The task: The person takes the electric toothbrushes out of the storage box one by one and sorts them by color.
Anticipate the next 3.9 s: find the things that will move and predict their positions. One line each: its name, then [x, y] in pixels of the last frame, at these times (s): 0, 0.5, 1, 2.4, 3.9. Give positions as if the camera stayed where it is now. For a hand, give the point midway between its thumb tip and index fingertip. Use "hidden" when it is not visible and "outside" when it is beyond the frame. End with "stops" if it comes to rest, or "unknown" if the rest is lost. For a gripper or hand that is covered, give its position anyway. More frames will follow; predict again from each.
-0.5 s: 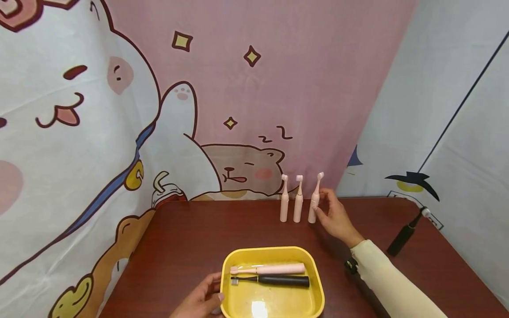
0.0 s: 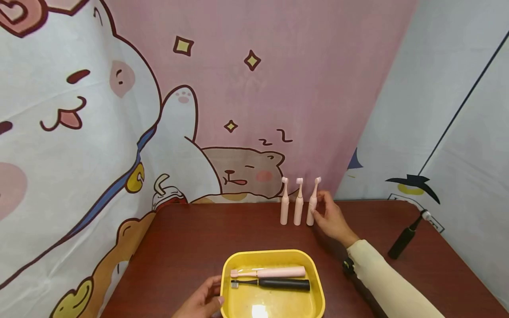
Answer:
right hand: [320, 204] [319, 205] [318, 205] [338, 201] [276, 268]

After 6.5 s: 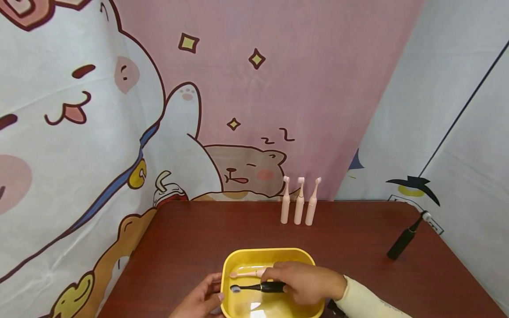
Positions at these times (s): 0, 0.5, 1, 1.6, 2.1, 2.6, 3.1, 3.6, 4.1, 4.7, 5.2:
black electric toothbrush: [274, 287] [277, 286] [282, 276] [293, 249] [318, 215] [335, 208] [350, 212] [367, 221] [382, 237] [398, 253] [411, 257]
right hand: [279, 288] [279, 285] [284, 277] [297, 240] [325, 213] [342, 206] [357, 211] [373, 221] [389, 236] [407, 252] [420, 256]

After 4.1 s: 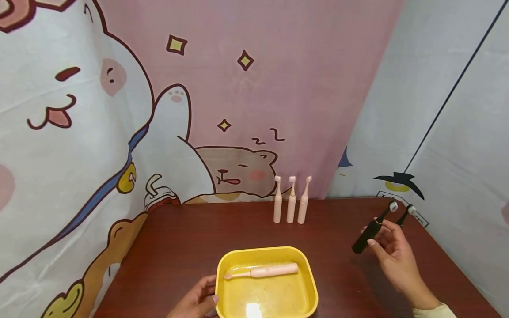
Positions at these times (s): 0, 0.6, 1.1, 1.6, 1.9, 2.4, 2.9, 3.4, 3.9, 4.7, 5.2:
black electric toothbrush: [371, 231] [386, 247] [399, 250] [405, 251] stops
right hand: [377, 230] [394, 245] [407, 249] [415, 248] [415, 247] [414, 244] [413, 247] [412, 246] [411, 246] [443, 247] [377, 231]

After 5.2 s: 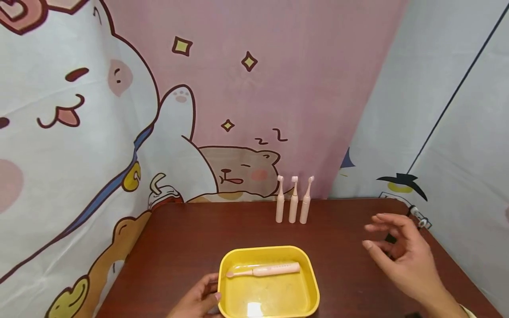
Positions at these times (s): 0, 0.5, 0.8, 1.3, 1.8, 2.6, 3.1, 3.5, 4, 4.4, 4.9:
pink electric toothbrush: [268, 270] [268, 270] [268, 270] [268, 270] [268, 270] [267, 272] [268, 275] [271, 280] [273, 286] [272, 293] [271, 293]
right hand: [379, 231] [296, 238] [284, 243] [273, 248] [269, 258] [270, 269] [274, 275] [273, 281] [277, 287] [274, 294] [271, 293]

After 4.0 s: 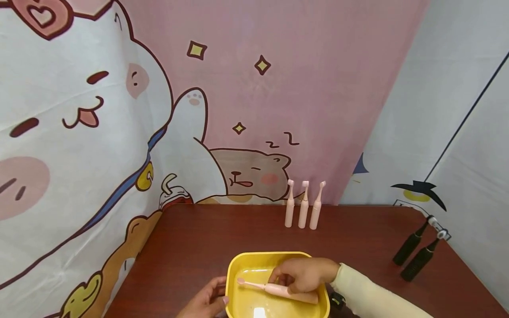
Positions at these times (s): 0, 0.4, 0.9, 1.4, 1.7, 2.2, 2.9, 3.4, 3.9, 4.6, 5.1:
pink electric toothbrush: [282, 292] [279, 298] [279, 298] [281, 282] [285, 265] [299, 237] [325, 218] [337, 210] [339, 204] [339, 200] [335, 206]
right hand: [285, 292] [283, 299] [280, 298] [282, 279] [288, 259] [305, 233] [332, 217] [345, 208] [347, 202] [348, 200] [344, 204]

